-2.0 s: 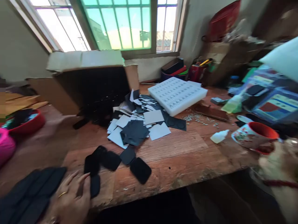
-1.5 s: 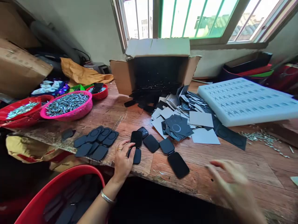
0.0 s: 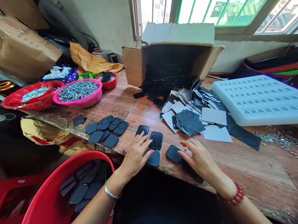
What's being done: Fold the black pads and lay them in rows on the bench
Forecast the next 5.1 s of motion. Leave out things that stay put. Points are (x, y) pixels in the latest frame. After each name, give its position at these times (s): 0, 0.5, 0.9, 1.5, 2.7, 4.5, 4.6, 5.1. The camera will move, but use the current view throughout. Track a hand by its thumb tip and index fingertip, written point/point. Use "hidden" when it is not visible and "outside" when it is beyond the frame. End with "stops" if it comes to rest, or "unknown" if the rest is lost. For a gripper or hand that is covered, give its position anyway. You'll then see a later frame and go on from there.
black hinged pad: (182, 161) (177, 159) (172, 151) (168, 155) stops
black hinged pad: hidden hidden hidden hidden (196, 148) (186, 161) stops
black hinged pad: (140, 95) (140, 95) (140, 95) (140, 95) (140, 95) hidden (141, 99) (203, 160)
left hand: (151, 150)/(153, 140) (157, 158)/(161, 145) (161, 155)/(164, 143) (170, 161)/(174, 145) (166, 139)/(165, 133) unknown
right hand: (179, 151)/(177, 144) (187, 159)/(174, 155) (189, 144)/(178, 139) (203, 149)/(196, 150) (203, 163)/(198, 147) (206, 172)/(206, 162) (207, 172)/(206, 162) (212, 174)/(209, 156)

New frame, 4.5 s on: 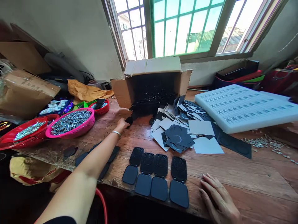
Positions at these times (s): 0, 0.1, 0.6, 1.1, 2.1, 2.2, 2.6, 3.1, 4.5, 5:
black hinged pad: hidden (131, 120) (193, 183) (200, 182) (199, 186) (199, 185) (199, 185) stops
black hinged pad: hidden hidden hidden hidden (147, 119) (147, 117) (144, 115) (200, 190) (219, 186) (224, 188)
right hand: (204, 195)/(200, 182) (203, 194)/(200, 182) (203, 197)/(194, 176) (197, 200)/(200, 182) (208, 179)/(202, 169) (207, 179)/(201, 171) (207, 179)/(201, 174) (225, 205)/(212, 193) (218, 181)/(211, 164) outside

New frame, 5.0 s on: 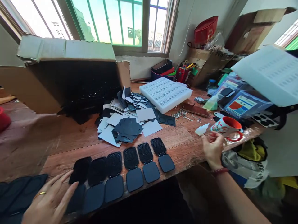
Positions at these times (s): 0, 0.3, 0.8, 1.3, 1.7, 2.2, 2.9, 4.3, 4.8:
small white glue bottle: (202, 129) (202, 129) (175, 136) (167, 133) (162, 132) (161, 132) (163, 131) (159, 132) (165, 133)
right hand: (200, 134)/(207, 133) (198, 128)/(203, 129) (175, 139)/(176, 135) (171, 128)/(170, 133) (164, 127)/(169, 133) (162, 127)/(167, 133) (163, 128)/(166, 132) (159, 129)/(164, 133) (168, 126)/(168, 132)

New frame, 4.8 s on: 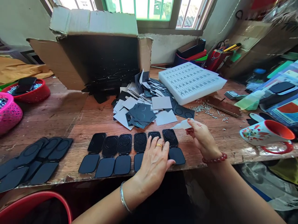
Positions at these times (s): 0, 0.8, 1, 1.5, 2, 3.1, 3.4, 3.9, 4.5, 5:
small white glue bottle: (183, 125) (163, 125) (165, 126) (156, 132) (164, 126) (146, 127) (147, 130) (138, 131) (154, 127) (133, 128)
left hand: (172, 161)/(168, 143) (161, 162)/(156, 147) (160, 162)/(156, 147) (160, 162)/(157, 146) (160, 162)/(157, 146) (144, 166)/(142, 151) (144, 166)/(141, 151) (145, 166)/(141, 151) (141, 166)/(140, 149) (128, 166)/(127, 151)
right hand: (187, 118)/(185, 125) (163, 121)/(168, 127) (164, 122)/(169, 128) (155, 128)/(162, 133) (163, 123)/(169, 129) (145, 122)/(153, 128) (147, 126)/(154, 132) (137, 128)/(143, 133) (154, 121)/(160, 129) (131, 124)/(137, 128)

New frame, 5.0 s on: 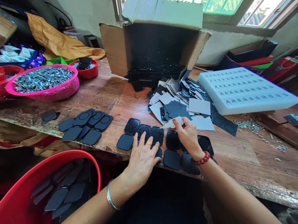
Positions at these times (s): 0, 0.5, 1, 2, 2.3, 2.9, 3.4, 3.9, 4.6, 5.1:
small white glue bottle: (172, 123) (171, 125) (160, 127) (163, 121) (157, 119) (155, 125) (145, 118) (160, 117) (146, 112) (139, 118)
left hand: (159, 157)/(159, 143) (159, 157)/(159, 143) (159, 158)/(158, 143) (144, 150)/(145, 140) (145, 151)/(145, 141) (145, 151)/(145, 141) (145, 150)/(145, 140) (138, 144)/(139, 132) (132, 144)/(132, 134) (132, 143)/(132, 133)
right hand: (173, 119)/(175, 125) (170, 121)/(176, 128) (160, 124)/(165, 130) (164, 115)/(166, 122) (156, 114)/(160, 120) (154, 122)/(160, 128) (144, 117)/(149, 122) (160, 111)/(162, 119) (143, 109)/(148, 115) (137, 116)/(144, 121)

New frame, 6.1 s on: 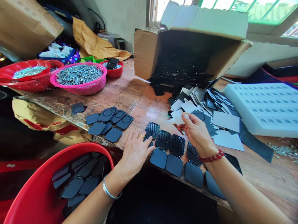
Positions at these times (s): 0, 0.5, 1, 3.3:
small white glue bottle: (178, 120) (241, 159) outside outside
right hand: (181, 114)/(180, 116) (252, 167)/(243, 156) outside (251, 111)/(259, 108)

